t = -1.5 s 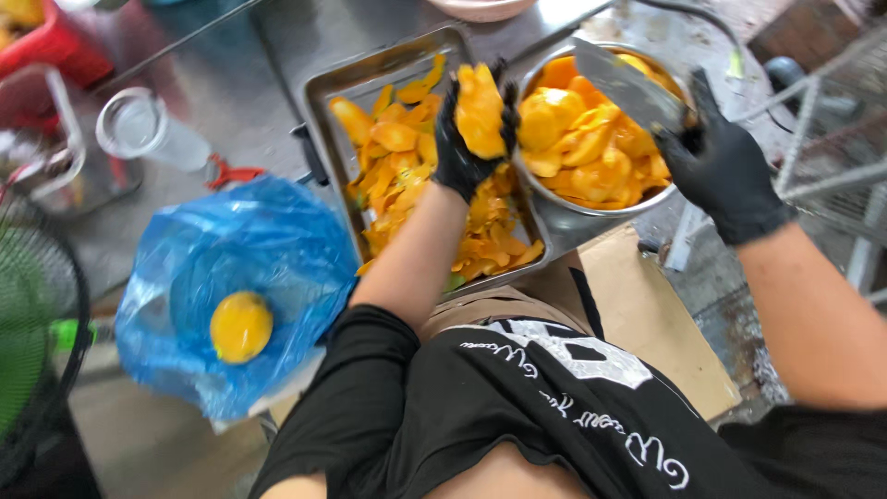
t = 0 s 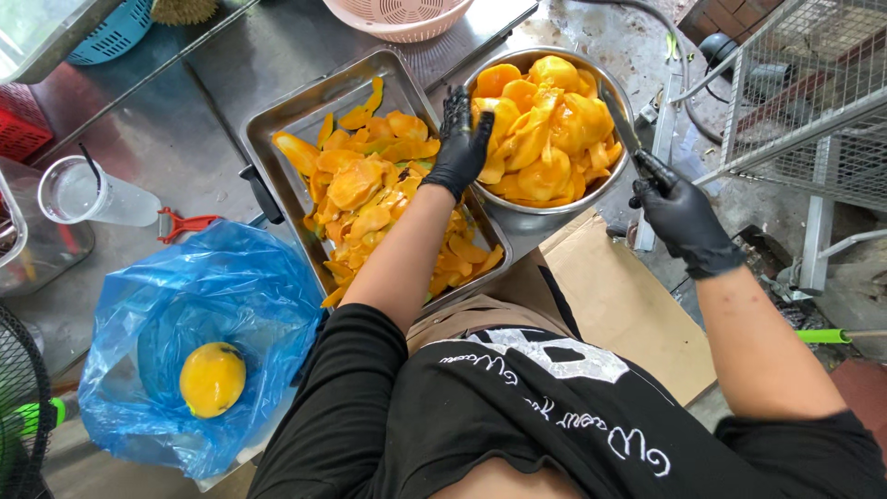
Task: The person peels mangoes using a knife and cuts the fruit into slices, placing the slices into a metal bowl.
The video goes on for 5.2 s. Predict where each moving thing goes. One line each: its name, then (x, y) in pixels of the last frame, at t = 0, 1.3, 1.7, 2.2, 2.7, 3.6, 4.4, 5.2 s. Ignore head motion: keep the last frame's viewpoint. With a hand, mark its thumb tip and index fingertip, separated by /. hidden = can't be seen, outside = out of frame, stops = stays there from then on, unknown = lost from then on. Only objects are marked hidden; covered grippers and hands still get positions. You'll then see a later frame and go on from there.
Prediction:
kitchen knife: (625, 132) (501, 118) (499, 140) (519, 123) (527, 115) (557, 96) (580, 170) (385, 224)
whole yellow mango: (212, 378) (212, 378) (212, 378) (212, 378) (212, 378) (212, 378) (212, 378) (214, 351)
peeled mango piece: (493, 125) (482, 158) stops
left hand: (491, 113)/(462, 85) (387, 120)/(472, 78) (391, 108)/(475, 74) (402, 122)/(493, 100) (502, 124)/(500, 92) (473, 123)/(435, 98) (380, 210)/(401, 170) (262, 355)/(192, 329)
right hand: (633, 187)/(633, 162) (538, 170)/(530, 139) (527, 188)/(514, 166) (555, 155)/(544, 178) (555, 151)/(546, 162) (579, 136)/(572, 113) (602, 207)/(603, 159) (426, 254)/(406, 215)

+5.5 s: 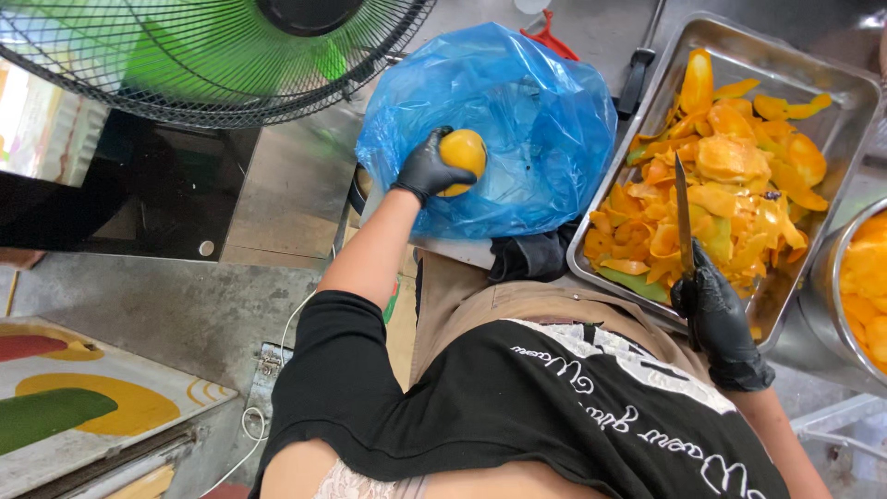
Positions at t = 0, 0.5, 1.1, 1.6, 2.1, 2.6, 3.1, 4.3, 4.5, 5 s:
kitchen knife: (685, 225) (658, 237) (612, 237) (598, 225) (606, 224) (576, 217) (592, 209) (683, 192) (719, 187) (813, 124)
whole yellow mango: (459, 159) (531, 171) (594, 193) (595, 210) (590, 228) (580, 230) (580, 238) (569, 198) (589, 175) (711, 178)
left hand: (471, 181)/(450, 128) (496, 185)/(532, 166) (593, 237)/(573, 157) (580, 237)/(577, 175) (550, 207)/(603, 198) (569, 252)/(584, 185) (567, 265)/(581, 189) (541, 205)/(580, 155) (548, 189)/(583, 132) (637, 132)/(670, 109)
right hand: (702, 271)/(690, 243) (662, 272)/(667, 227) (648, 294)/(670, 227) (633, 276)/(662, 204) (653, 277)/(665, 207) (619, 271)/(650, 198) (639, 268)/(651, 209) (708, 234)/(698, 202) (735, 217)/(695, 245) (762, 212)/(707, 189)

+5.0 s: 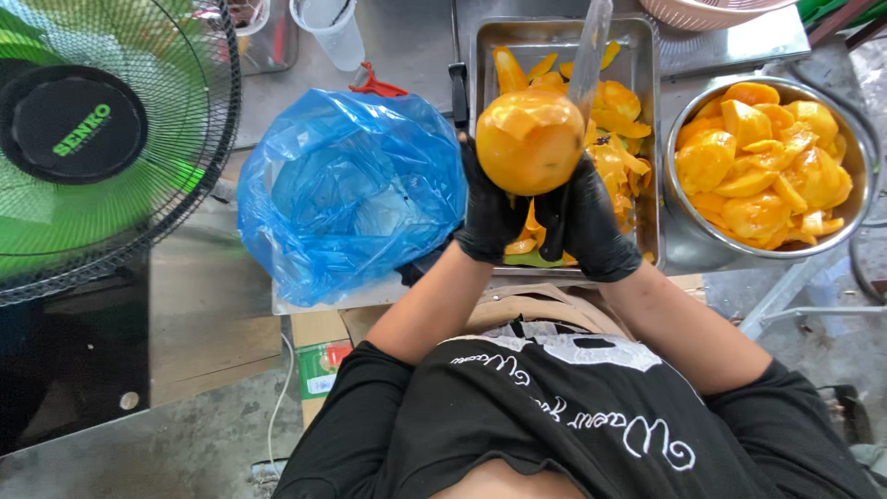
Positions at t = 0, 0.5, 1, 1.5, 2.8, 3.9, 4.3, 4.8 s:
kitchen knife: (588, 67) (513, 193) (482, 209) (510, 204) (523, 189) (536, 124) (566, 168) (599, 162)
whole yellow mango: (528, 141) (497, 163) (514, 170) (506, 173) (512, 211) (515, 240) (509, 260) (531, 233)
left hand: (455, 128)/(484, 95) (453, 141)/(500, 128) (475, 152)/(503, 143) (473, 160)/(499, 143) (483, 201)/(507, 157) (501, 207)/(534, 170) (492, 213)/(522, 187) (498, 211)/(534, 194)
right hand: (587, 151)/(544, 148) (566, 222)/(569, 160) (537, 232)/(527, 172) (557, 233)/(544, 167) (573, 227)/(555, 174) (573, 171)/(559, 175) (590, 182)/(575, 203) (610, 183)/(590, 185)

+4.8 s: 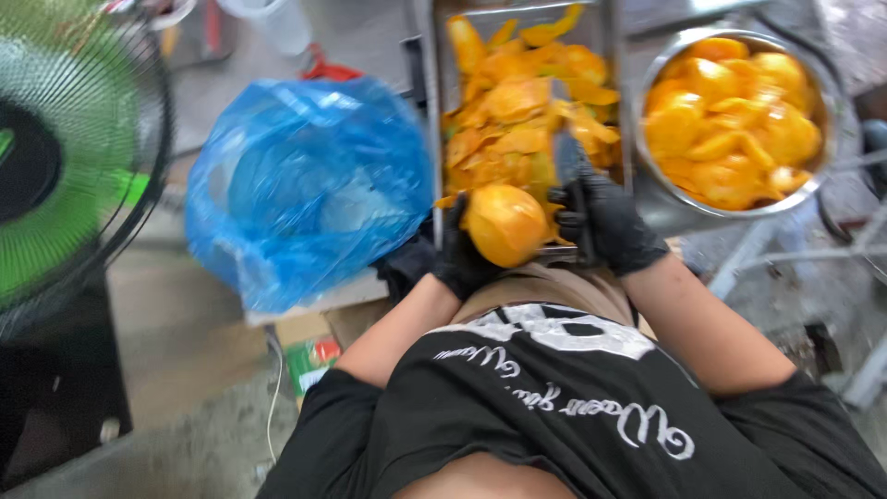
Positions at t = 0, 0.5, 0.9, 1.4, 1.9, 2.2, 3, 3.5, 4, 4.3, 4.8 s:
kitchen knife: (567, 146) (581, 144) (481, 211) (469, 212) (447, 188) (447, 183) (454, 180) (517, 134) (489, 215) (452, 207) (452, 194)
whole yellow mango: (504, 225) (457, 186) (462, 167) (472, 174) (474, 189) (467, 202) (453, 231) (471, 205) (459, 179) (457, 173) (460, 182)
left hand: (469, 206)/(505, 184) (422, 178)/(460, 157) (417, 165)/(456, 146) (434, 178)/(467, 171) (441, 200)/(464, 177) (431, 199)/(458, 175) (411, 201)/(452, 190) (430, 186)/(476, 169) (419, 182)/(464, 160) (410, 178)/(455, 155) (415, 185)/(454, 161)
right hand: (580, 166)/(560, 169) (624, 176)/(599, 116) (529, 241)/(520, 188) (515, 236)/(500, 179) (510, 231)/(496, 171) (509, 225)/(498, 165) (513, 208)/(494, 173) (538, 141)/(541, 177) (528, 244)/(524, 188) (506, 229)/(496, 176) (505, 230)/(494, 173)

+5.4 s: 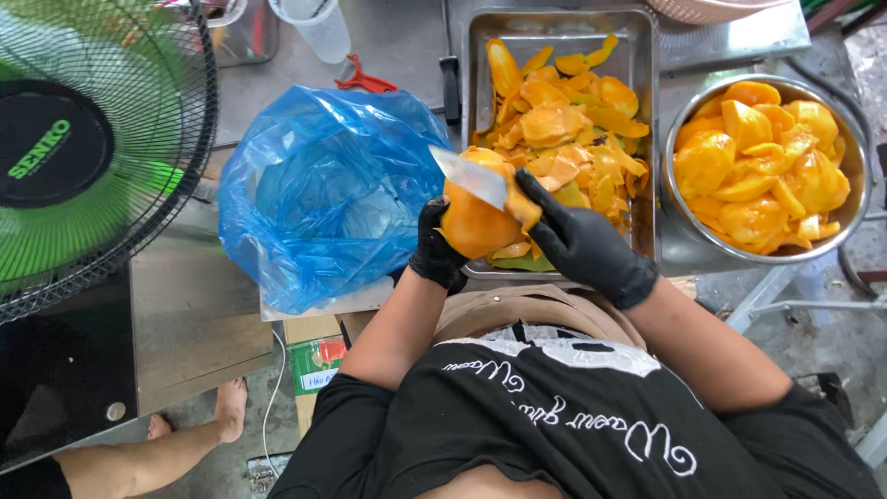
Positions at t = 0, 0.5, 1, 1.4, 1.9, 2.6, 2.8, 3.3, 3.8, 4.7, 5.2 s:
kitchen knife: (478, 182) (484, 186) (477, 180) (458, 166) (557, 79) (498, 227) (481, 233) (482, 205) (521, 168) (500, 169) (529, 135)
whole yellow mango: (480, 208) (471, 222) (476, 236) (477, 225) (491, 204) (492, 184) (491, 185) (483, 199) (504, 198) (491, 219) (491, 220)
left hand: (441, 201)/(476, 179) (431, 204)/(465, 182) (430, 204)/(464, 182) (432, 200)/(466, 177) (451, 188)/(499, 163) (450, 193)/(487, 176) (447, 195)/(480, 179) (451, 204)/(479, 184) (482, 195)/(502, 186) (464, 208)/(488, 199) (469, 204)/(499, 196)
right hand: (532, 229)/(526, 173) (538, 230)/(523, 185) (534, 218)/(511, 188) (515, 189)/(499, 163) (591, 135)/(561, 112) (545, 252)/(543, 197) (539, 253)/(534, 195) (539, 242)/(535, 179) (569, 222)/(553, 174) (552, 218)/(524, 179) (560, 177)/(544, 145)

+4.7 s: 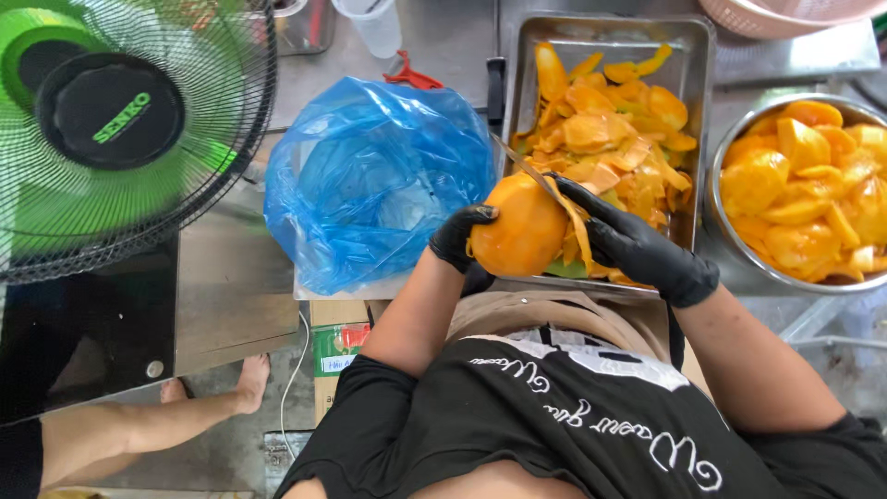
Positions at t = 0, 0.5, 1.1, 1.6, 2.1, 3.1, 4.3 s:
kitchen knife: (534, 175) (565, 143) (572, 173) (523, 228) (519, 213) (500, 194) (534, 190)
whole yellow mango: (518, 225) (518, 226) (531, 201) (536, 190) (523, 199) (547, 187) (548, 224)
left hand: (492, 212)/(517, 204) (498, 208)/(529, 202) (489, 178)/(537, 176) (488, 186)/(533, 183) (480, 195)/(517, 184) (543, 234)/(549, 197) (546, 261)/(549, 183)
right hand: (583, 228)/(557, 187) (594, 187)/(580, 154) (613, 243)/(624, 179) (569, 264)/(573, 202) (582, 257)/(584, 191) (565, 243)/(552, 191) (595, 234)/(585, 184)

